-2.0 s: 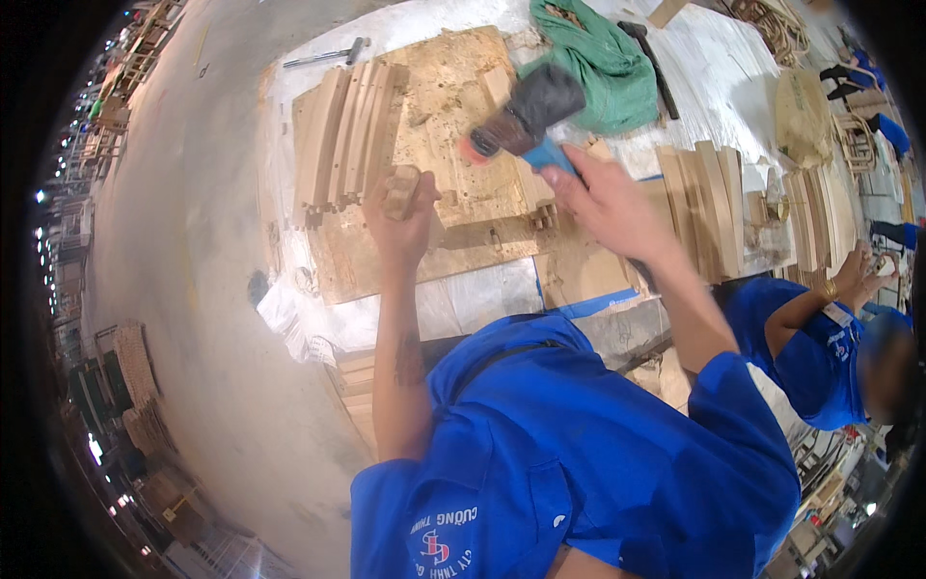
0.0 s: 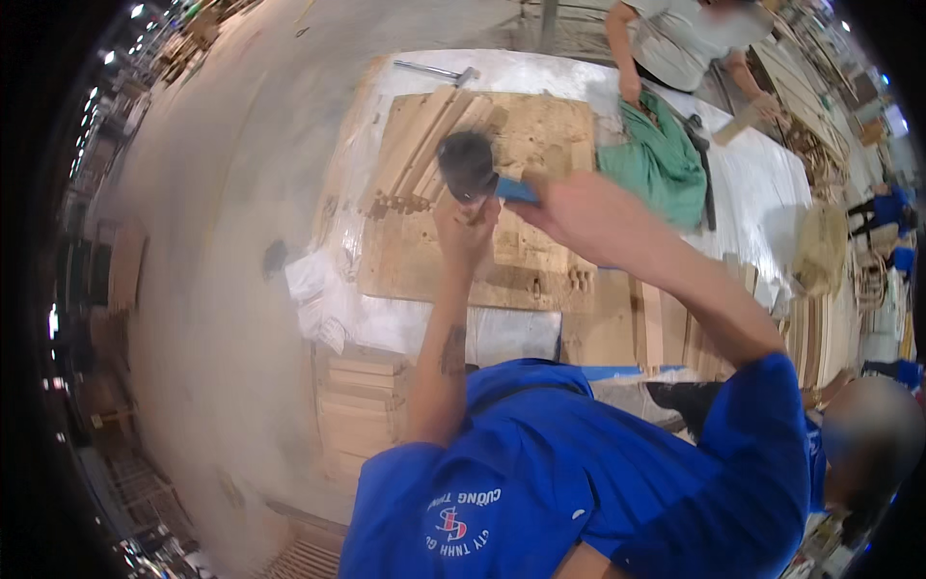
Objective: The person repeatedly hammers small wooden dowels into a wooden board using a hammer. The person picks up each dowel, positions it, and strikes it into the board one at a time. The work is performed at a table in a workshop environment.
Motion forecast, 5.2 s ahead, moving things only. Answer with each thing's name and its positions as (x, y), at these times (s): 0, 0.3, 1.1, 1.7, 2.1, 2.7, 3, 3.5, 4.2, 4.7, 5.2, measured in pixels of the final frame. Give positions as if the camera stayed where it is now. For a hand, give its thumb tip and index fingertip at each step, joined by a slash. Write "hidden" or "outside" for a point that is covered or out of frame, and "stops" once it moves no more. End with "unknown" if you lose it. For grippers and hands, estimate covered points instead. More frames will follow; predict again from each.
mallet with blue handle: (495, 181) (567, 185) (608, 257) (706, 115) (688, 214) (525, 210) (543, 221) (603, 308) (605, 347) (612, 323) (617, 311)
curved wooden slat with dowels: (466, 207) (377, 245) (439, 284) (449, 231) (480, 228) (483, 239) (486, 233) (467, 156) (456, 155) stops
curved wooden slat with dowels: (568, 193) (568, 193) (568, 193) (568, 193) (568, 193) (568, 193) (568, 193) (568, 193) (568, 193) (546, 204) (474, 196)
curved wooden slat with dowels: (578, 193) (578, 193) (578, 193) (578, 193) (578, 193) (578, 193) (578, 193) (578, 193) (578, 193) (558, 206) (489, 205)
left hand: (489, 191)/(485, 186) (376, 226)/(387, 228) (469, 271)/(448, 252) (478, 218)/(454, 209) (512, 225)/(476, 209) (513, 230)/(477, 214) (518, 227)/(486, 216) (466, 208)/(440, 186) (576, 208)/(548, 194) (561, 220)/(543, 209) (497, 246)/(488, 208)
right hand: (519, 191)/(543, 182) (556, 217)/(571, 228) (596, 272)/(592, 288) (642, 158)/(631, 156) (597, 247)/(605, 231) (557, 241)/(571, 215) (565, 261)/(581, 246) (595, 322)/(604, 318) (592, 352)/(598, 353) (606, 337)/(620, 325) (528, 266)/(556, 209)

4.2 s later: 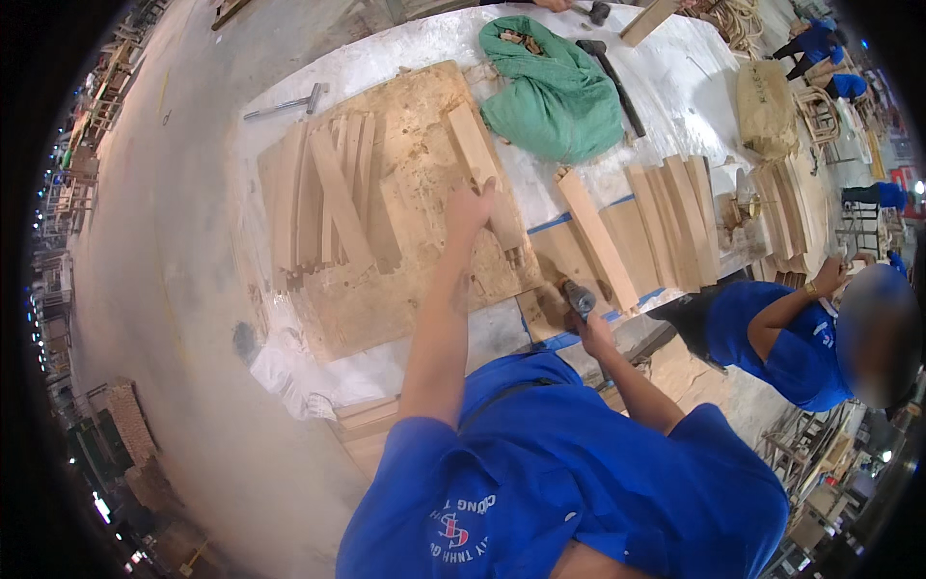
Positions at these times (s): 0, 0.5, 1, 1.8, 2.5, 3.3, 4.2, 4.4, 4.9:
mallet with blue handle: (582, 307) (579, 281) stops
curved wooden slat with dowels: (475, 166) (456, 195) (370, 239) (362, 296) (367, 295) (336, 350) stops
curved wooden slat with dowels: (486, 164) (470, 190) (392, 235) (421, 286) (514, 274) (467, 285) (385, 295) (380, 293) (362, 298)
left hand: (492, 185)/(460, 182) (481, 205)/(462, 199) (420, 270)/(396, 235) (397, 302)/(376, 280) (370, 311)/(354, 281) (429, 298)/(403, 251) (328, 294)/(331, 269) (327, 296)/(326, 268) (373, 293)/(347, 269)
right hand: (571, 315)/(579, 313) (579, 297)/(589, 278) (450, 287)/(454, 216) (403, 305)/(389, 257) (475, 255)/(478, 242) (421, 288)/(423, 266) (408, 297)/(398, 279) (399, 296)/(394, 280) (405, 296)/(401, 277)

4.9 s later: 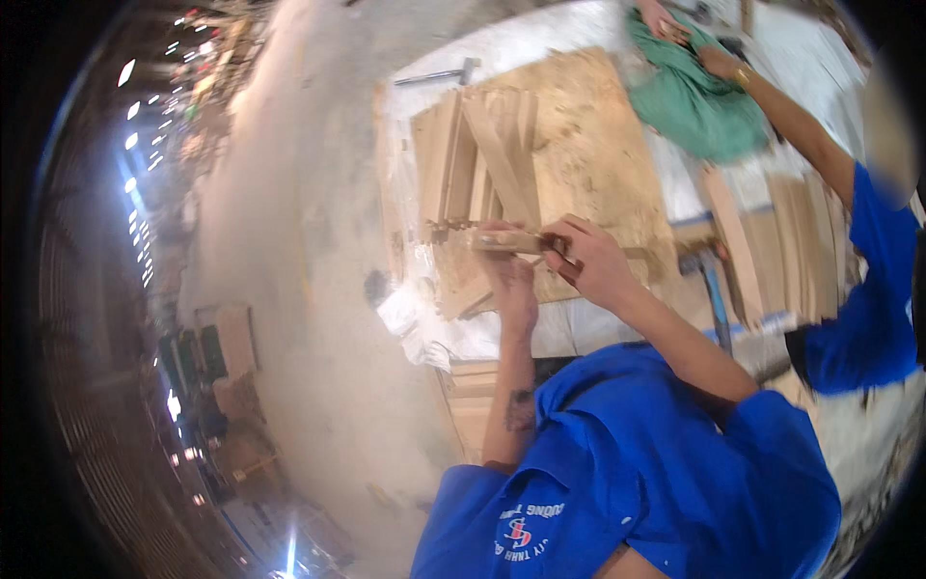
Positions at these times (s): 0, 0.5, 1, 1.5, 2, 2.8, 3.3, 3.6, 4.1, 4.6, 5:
mallet with blue handle: (709, 272) (709, 272) (712, 283) (704, 258) (754, 282) (756, 233) (699, 264) (714, 247) (619, 254) (769, 333) (744, 419)
curved wooden slat with dowels: (508, 242) (513, 253) (558, 245) (528, 242) (534, 220) (572, 229) (558, 237) (546, 234) (582, 256) (609, 288) (590, 306)
left hand: (516, 248)/(494, 223) (539, 230)/(518, 237) (572, 234)/(561, 238) (546, 220)/(536, 219) (549, 208)/(540, 210) (593, 224)/(574, 215) (574, 234)/(562, 230) (567, 228)/(553, 225) (599, 247)/(584, 232) (626, 298)/(615, 280) (610, 305)/(595, 300)
right hand: (546, 257)/(545, 239) (651, 269)/(655, 265) (705, 299)/(726, 279) (705, 283)/(714, 270) (663, 278)/(668, 254) (683, 231)/(680, 201) (681, 244)/(674, 224) (663, 242)/(655, 219) (654, 256)/(631, 222) (700, 332)/(690, 308) (668, 372)/(651, 354)

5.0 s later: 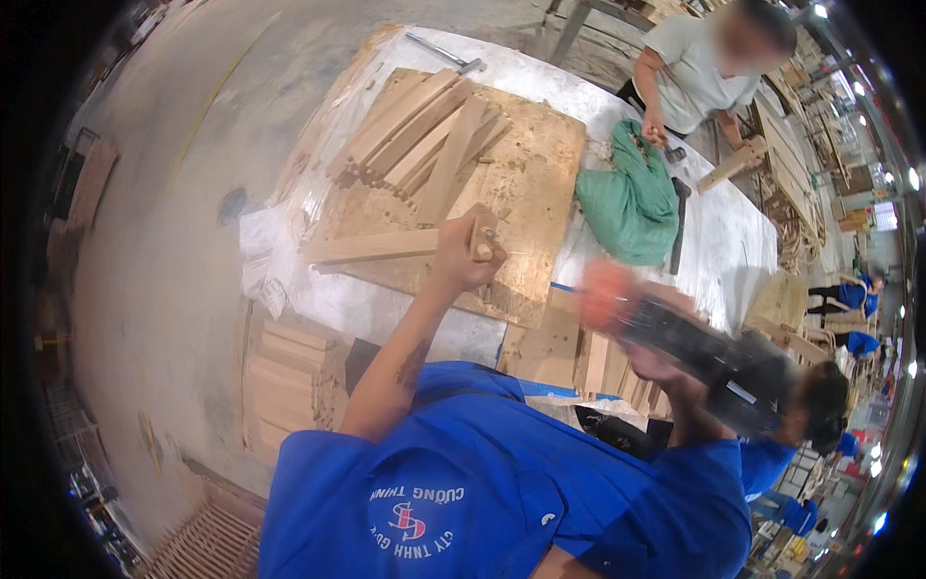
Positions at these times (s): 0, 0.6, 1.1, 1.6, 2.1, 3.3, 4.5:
mallet with blue handle: (677, 340) (659, 326) (547, 275) (597, 297) (515, 322) (512, 315) (544, 306)
curved wooden slat with dowels: (483, 236) (498, 259) (489, 262) (456, 267) (457, 267) (455, 277) (436, 268)
left hand: (503, 245)/(491, 234) (516, 276)/(511, 254) (513, 268)/(509, 240) (472, 273)/(465, 266) (480, 279)/(467, 266) (494, 307)/(462, 269) (451, 267)/(441, 264)
right hand: (574, 299)/(564, 270) (583, 326)/(581, 299) (560, 306)/(561, 285) (541, 309)/(539, 297) (517, 336)/(519, 319) (489, 324)/(490, 312) (516, 304)/(521, 300)

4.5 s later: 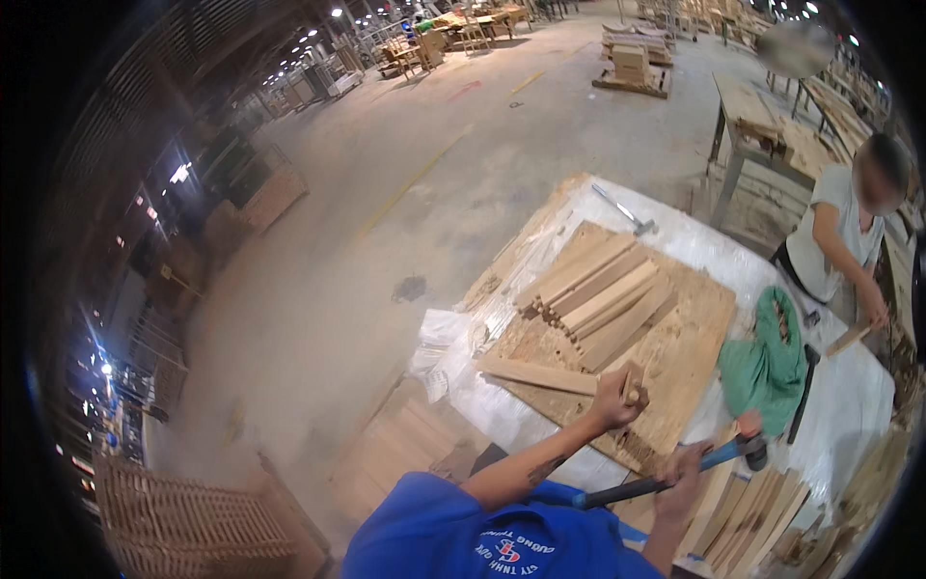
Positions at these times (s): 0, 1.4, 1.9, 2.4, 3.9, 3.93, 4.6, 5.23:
mallet with blue handle: (721, 453) (704, 431) (688, 419) (669, 403) (825, 459) (842, 418) (834, 302) (710, 390)
curved wooden slat with dowels: (631, 385) (640, 383) (632, 374) (636, 342) (649, 363) (646, 361) (628, 349) (576, 360)
left hand: (646, 388)/(637, 383) (652, 382)/(646, 378) (646, 374)/(644, 358) (652, 349)/(640, 342) (659, 364)/(653, 362) (652, 363)/(646, 362) (643, 345)/(635, 346) (587, 363)/(585, 348)
right hand: (694, 443)/(700, 441) (676, 442)/(684, 447) (668, 441)/(678, 430) (672, 432)/(680, 424) (818, 359)/(818, 357) (818, 338)/(817, 339) (804, 303)/(802, 309) (704, 372)/(704, 376)

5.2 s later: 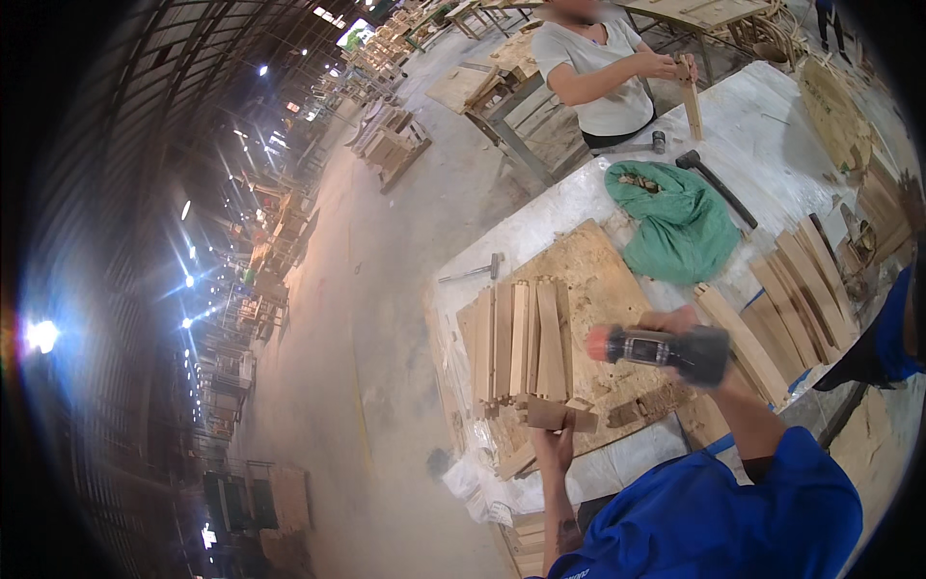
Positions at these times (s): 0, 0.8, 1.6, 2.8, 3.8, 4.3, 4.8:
mallet with blue handle: (663, 349) (743, 357) (563, 396) (586, 363) (573, 318) (571, 377) (581, 290)
curved wooden slat with dowels: (558, 417) (429, 467) (403, 574) (568, 390) (559, 387) (580, 390) (585, 360)
left hand: (567, 410)/(556, 401) (421, 484)/(408, 467) (387, 564)/(360, 556) (593, 374)/(573, 368) (578, 374)/(568, 376) (596, 368)/(581, 362) (608, 352)/(596, 349)
right hand: (641, 346)/(648, 343) (714, 316)/(706, 327) (570, 415)/(576, 410) (624, 374)/(620, 350) (608, 356)/(593, 319) (631, 371)/(608, 351) (627, 341)/(608, 311)

